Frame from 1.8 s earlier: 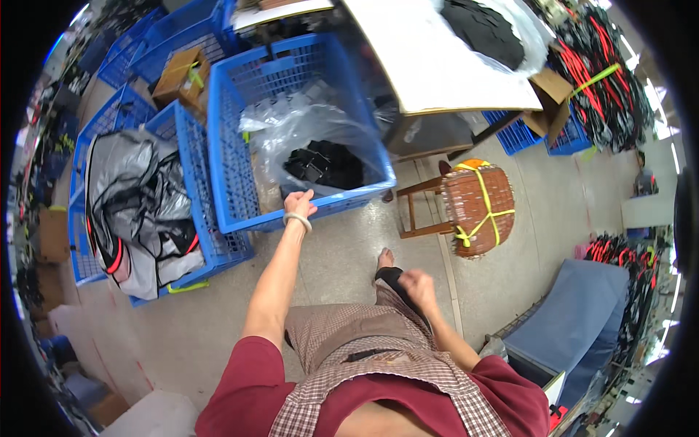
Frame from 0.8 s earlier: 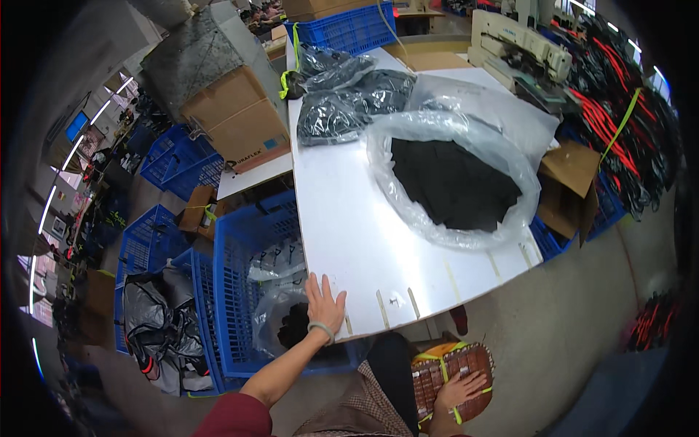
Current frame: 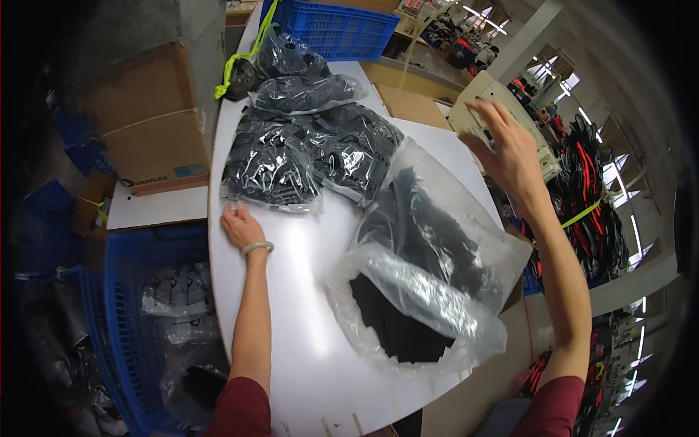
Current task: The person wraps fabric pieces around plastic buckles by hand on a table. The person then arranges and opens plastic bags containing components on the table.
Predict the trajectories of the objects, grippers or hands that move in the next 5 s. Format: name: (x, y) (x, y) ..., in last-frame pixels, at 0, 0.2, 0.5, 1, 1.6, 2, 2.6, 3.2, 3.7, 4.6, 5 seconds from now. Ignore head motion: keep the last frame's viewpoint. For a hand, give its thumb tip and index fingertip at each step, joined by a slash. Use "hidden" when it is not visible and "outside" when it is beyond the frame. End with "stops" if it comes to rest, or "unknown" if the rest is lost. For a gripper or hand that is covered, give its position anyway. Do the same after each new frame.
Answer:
full Duraflex bag of black buckles: (306, 93) (306, 93) (296, 93) (305, 141) (280, 134) (260, 137) (256, 152) (268, 146) (261, 148) (253, 150) (263, 143)
partly filled buckle bag with white strip: (289, 55) (289, 55) (289, 55) (289, 55) (289, 55) (289, 55) (293, 67) (297, 61) (297, 61) (292, 64) (443, 65)
left hand: (242, 204)/(227, 206) (238, 201)/(231, 209) (250, 200)/(226, 202) (260, 191)/(234, 184) (269, 195)/(231, 179) (273, 203)/(251, 191) (255, 226)/(259, 224) (263, 217)/(256, 219) (253, 226)/(241, 215) (253, 228)/(256, 226) (256, 203)/(255, 203)
right hand: (466, 137)/(474, 105) (378, 79)/(373, 50) (346, 91)/(352, 89) (246, 162)/(261, 163) (300, 57)/(308, 67) (285, 83)/(289, 86) (305, 90)/(317, 75) (334, 138)/(335, 118) (365, 129)/(386, 123) (336, 41)/(341, 43) outside

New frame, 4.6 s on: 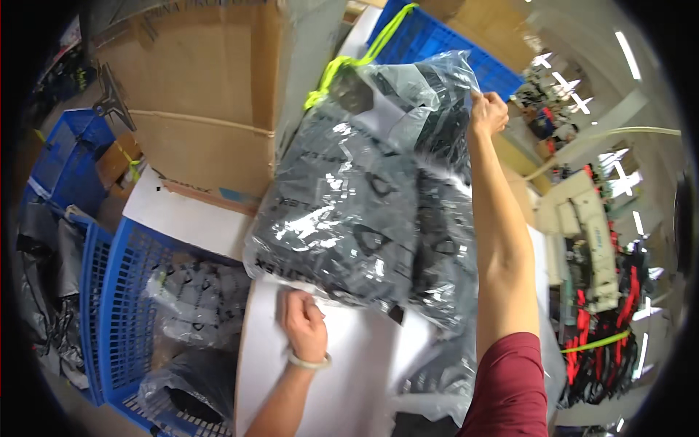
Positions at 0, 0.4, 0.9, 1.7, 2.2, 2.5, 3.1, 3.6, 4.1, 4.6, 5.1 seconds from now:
full Duraflex bag of black buckles: (339, 213) (358, 212) stops
partly filled buckle bag with white strip: (424, 107) (622, 238) outside hidden hidden hidden hidden hidden hidden hidden hidden
left hand: (304, 302)/(309, 301) (316, 271)/(315, 270) (270, 403)/(254, 368) (322, 433)/(313, 408) (341, 384)/(338, 353) outside/(340, 413) outside/(356, 419) outside unknown

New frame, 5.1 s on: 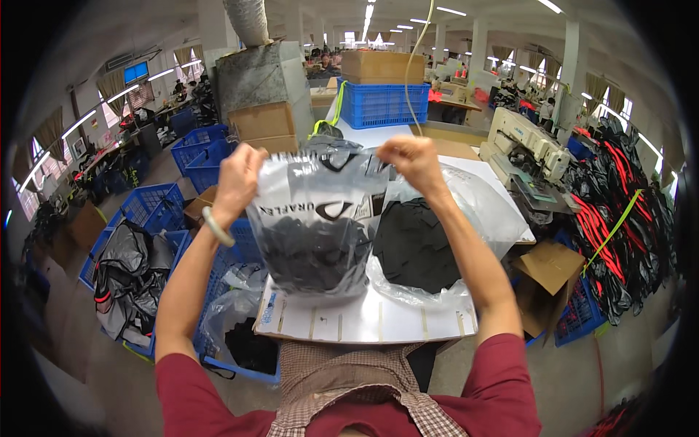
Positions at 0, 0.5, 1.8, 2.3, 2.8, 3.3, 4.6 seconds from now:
partly filled buckle bag with white strip: (319, 226) (310, 248) (316, 245) (320, 174) (330, 244) (320, 239) (337, 246)
left hand: (263, 151)/(255, 163) (262, 181)/(262, 188) (298, 190)/(291, 189) (290, 106)/(278, 107) (280, 194)/(278, 204) (250, 185)/(254, 184) (341, 186)/(331, 193)
right hand: (383, 155)/(380, 153) (376, 169)/(377, 173) (460, 180)/(456, 160) (392, 181)/(391, 162) (382, 188)/(381, 183) (382, 175)/(379, 169) (399, 191)/(399, 190)

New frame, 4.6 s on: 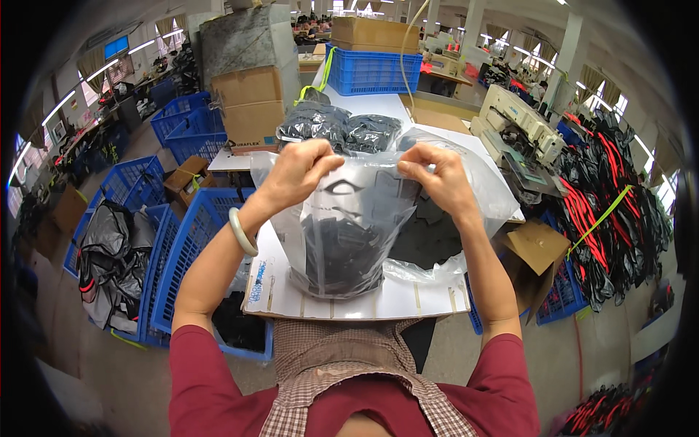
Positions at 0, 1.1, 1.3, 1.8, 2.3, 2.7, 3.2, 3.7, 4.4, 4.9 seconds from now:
partly filled buckle bag with white strip: (339, 227) (331, 243) (343, 236) (340, 225) (324, 242) (344, 231) (355, 242) (376, 250) (375, 250) (389, 239)
left hand: (340, 159)/(328, 166) (347, 175)/(340, 181) (339, 184)/(330, 192) (314, 163)/(306, 169) (323, 179)/(311, 190) (345, 187)/(332, 197) (363, 181)/(382, 176) (400, 228)/(393, 236) (386, 224)/(381, 218) (375, 257)/(375, 255)
right hand: (403, 166)/(403, 165) (363, 171)/(356, 173) (440, 151)/(437, 151) (390, 177)/(391, 186) (369, 164)/(364, 172) (380, 165)/(376, 143) (393, 204)/(399, 198) (408, 242)/(417, 243) (398, 249)/(400, 251) (413, 275)/(421, 277)

